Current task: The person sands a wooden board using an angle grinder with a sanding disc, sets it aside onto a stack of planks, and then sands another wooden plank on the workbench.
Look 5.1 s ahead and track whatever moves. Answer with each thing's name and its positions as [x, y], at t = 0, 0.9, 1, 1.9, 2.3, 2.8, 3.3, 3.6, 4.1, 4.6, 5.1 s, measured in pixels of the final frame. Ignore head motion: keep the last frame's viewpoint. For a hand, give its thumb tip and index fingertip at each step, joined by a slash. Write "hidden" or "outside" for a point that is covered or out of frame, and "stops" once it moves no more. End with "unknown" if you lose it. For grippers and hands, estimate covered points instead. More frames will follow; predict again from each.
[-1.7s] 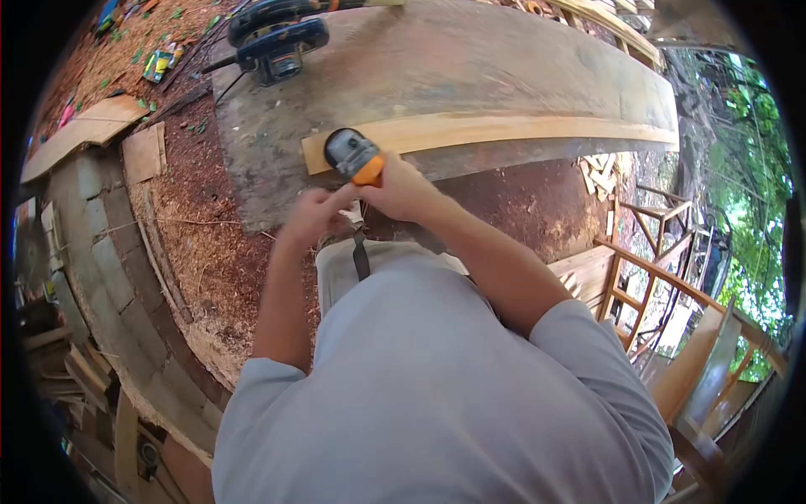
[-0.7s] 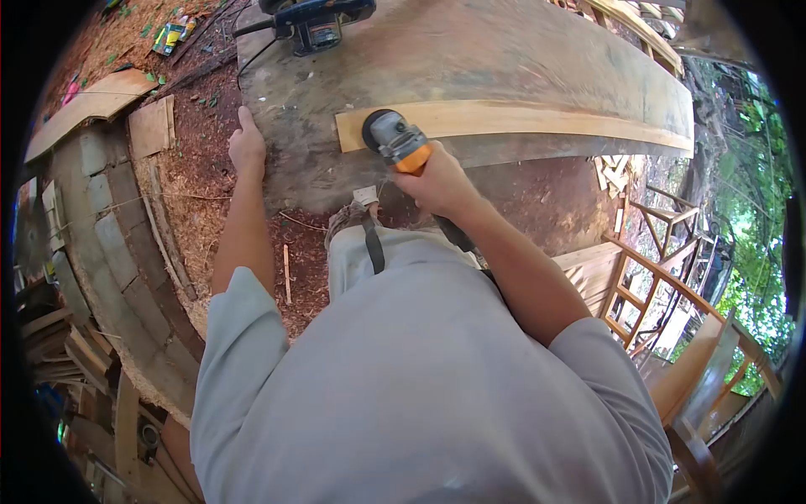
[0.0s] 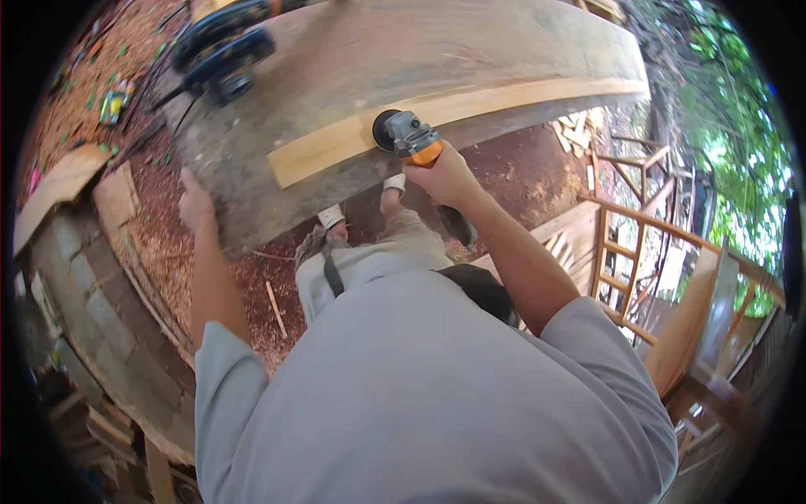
orange and gray angle grinder: [426, 151] [508, 129] [476, 135] [346, 146] [485, 107] [562, 99] [548, 97] [488, 111] [305, 167] [502, 107] [584, 97]
left hand: [186, 168]/[194, 193] [183, 168]/[192, 188] [184, 168]/[191, 199] [192, 172]/[187, 187] [362, 117]/[337, 121] [367, 114]/[343, 124] [369, 114]/[343, 124] [367, 113]/[355, 123] [299, 169]/[326, 178] [404, 82]/[395, 83] [436, 75]/[417, 84]
right hand: [408, 169]/[419, 158] [492, 133]/[492, 131] [461, 144]/[461, 139] [344, 171]/[353, 158] [473, 118]/[480, 119] [551, 100]/[551, 102] [536, 100]/[536, 103] [470, 117]/[471, 113] [312, 188]/[316, 176] [485, 116]/[490, 122] [575, 99]/[573, 100]

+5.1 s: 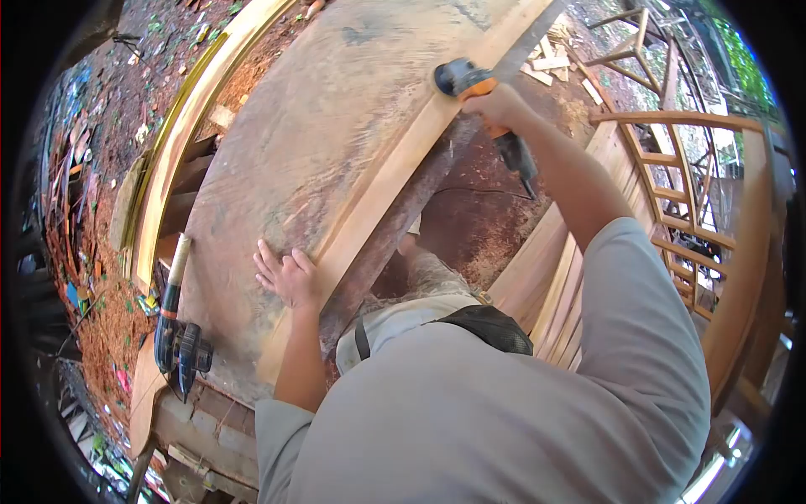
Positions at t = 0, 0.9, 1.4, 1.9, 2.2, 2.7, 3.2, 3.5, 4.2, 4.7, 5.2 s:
orange and gray angle grinder: [480, 92] [363, 267] [437, 190] [523, 76] [542, 45] [479, 127] [388, 257] [312, 348] [298, 338] [459, 114] [533, 26]
left hand: [295, 251]/[294, 260] [248, 268]/[252, 261] [309, 230]/[307, 231] [334, 194]/[327, 208] [335, 194]/[328, 208] [333, 196]/[326, 205] [375, 275]/[400, 272] [302, 362]/[322, 348] [291, 352]/[302, 326] [415, 168]/[397, 173] [436, 100]/[413, 112]
right hand: [466, 110]/[470, 106] [364, 292]/[372, 271] [425, 213]/[433, 200] [512, 88]/[516, 87] [528, 54]/[530, 54] [471, 145]/[472, 138] [378, 280]/[391, 254] [318, 359]/[323, 327] [314, 351]/[310, 335] [457, 140]/[465, 133] [531, 38]/[534, 40]

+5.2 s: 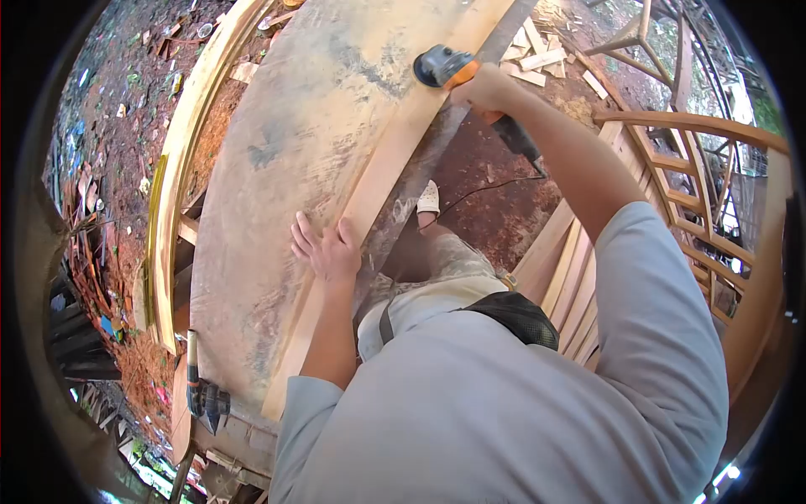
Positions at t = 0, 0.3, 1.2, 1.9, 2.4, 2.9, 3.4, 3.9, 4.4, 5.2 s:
orange and gray angle grinder: [463, 76] [474, 64] [349, 299] [477, 108] [527, 23] [516, 39] [431, 171] [407, 154] [504, 6] [444, 111]
left hand: [344, 221]/[331, 229] [344, 222]/[332, 228] [314, 344]/[302, 343] [343, 187]/[334, 195] [367, 126]/[357, 141] [368, 124]/[358, 138] [283, 208]/[300, 216] [285, 211]/[289, 207] [320, 182]/[317, 198] [317, 186]/[315, 199]
right hand: [457, 99]/[469, 93] [459, 84]/[463, 80] [359, 320]/[362, 298] [465, 131]/[476, 123] [515, 38]/[521, 38] [502, 48]/[508, 47] [425, 197]/[431, 181] [412, 181]/[420, 161] [493, 21]/[503, 24] [450, 132]/[450, 118]

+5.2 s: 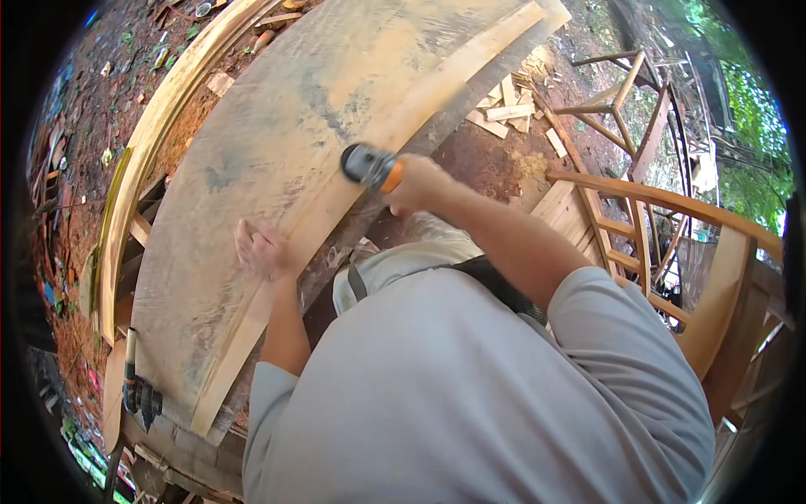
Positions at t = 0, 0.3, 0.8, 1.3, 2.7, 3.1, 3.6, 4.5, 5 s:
orange and gray angle grinder: [390, 175] [385, 180] [492, 75] [541, 23] [536, 26] [559, 14] [553, 32] [520, 66] [551, 44]
left hand: [263, 223]/[259, 232] [259, 227]/[254, 225] [342, 146]/[326, 155] [376, 101]/[364, 118] [363, 104]/[347, 107] [362, 104]/[350, 116] stops
right hand: [391, 197]/[395, 181] [385, 203]/[392, 185] [483, 85]/[489, 85] [529, 27]/[530, 29] [529, 34]/[531, 37] [548, 16]/[549, 18] [544, 40]/[542, 38] [520, 75]/[522, 72] [538, 52]/[538, 49]

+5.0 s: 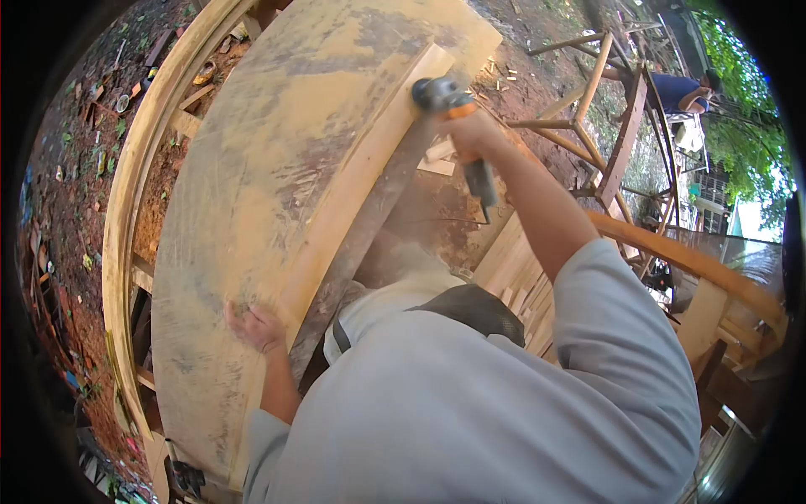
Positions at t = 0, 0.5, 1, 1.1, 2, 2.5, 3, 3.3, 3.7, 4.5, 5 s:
orange and gray angle grinder: [461, 117] [456, 116] [337, 318] [307, 365] [382, 134] [371, 173] [427, 138] [412, 95] [484, 70] [319, 104] [337, 141]
long pale wooden board: [315, 252] [315, 252] [315, 252] [315, 252] [315, 252] [315, 252] [315, 252] [315, 252] [284, 256] [248, 385] [262, 377]
left hand: [252, 305]/[251, 310] [252, 304]/[249, 309] [232, 361]/[234, 356] [229, 406]/[226, 400] [353, 348]/[348, 332] [402, 303]/[381, 290] [441, 278]/[393, 256] [440, 225]/[407, 203] [327, 276]/[305, 267] [289, 327]/[297, 330] [333, 347]/[337, 351]
right hand: [442, 140]/[444, 129] [439, 128]/[442, 122] [339, 338]/[341, 322] [319, 376]/[315, 363] [358, 146]/[362, 148] [372, 182]/[344, 183] [472, 119]/[417, 115] [388, 125]/[390, 114] [467, 86]/[469, 87] [336, 133]/[320, 124] [385, 181]/[372, 168]

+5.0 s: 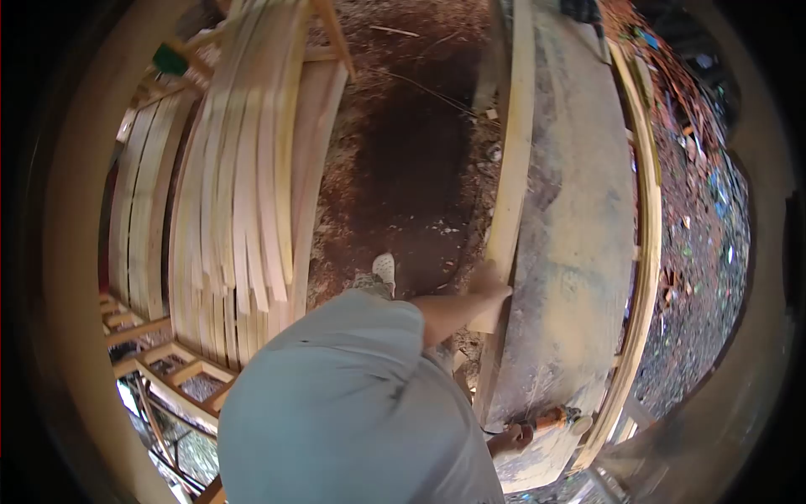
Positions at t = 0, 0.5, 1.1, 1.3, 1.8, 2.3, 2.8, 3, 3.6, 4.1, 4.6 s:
long pale wooden board: [515, 157] [381, 181] [333, 322] [318, 341] [280, 311] [264, 211] [232, 89] [263, 76] [263, 76] hidden hidden
left hand: [505, 287]/[491, 272] [323, 324]/[308, 305] [339, 434]/[320, 428] [355, 438]/[335, 433] [357, 425]/[339, 428] [302, 320]/[281, 317] [229, 191]/[204, 192] [279, 121]/[258, 119] [493, 196]/[490, 189] [622, 223]/[624, 217] [647, 227]/[655, 225]
right hand: [521, 426]/[527, 425] [500, 249]/[497, 246] [345, 265]/[341, 264] [324, 318]/[324, 317] [292, 322]/[296, 326] [503, 259]/[500, 258] [502, 311]/[505, 308] [487, 337]/[488, 340] [500, 383]/[498, 380] [579, 309]/[588, 326] [582, 308]/[588, 327]

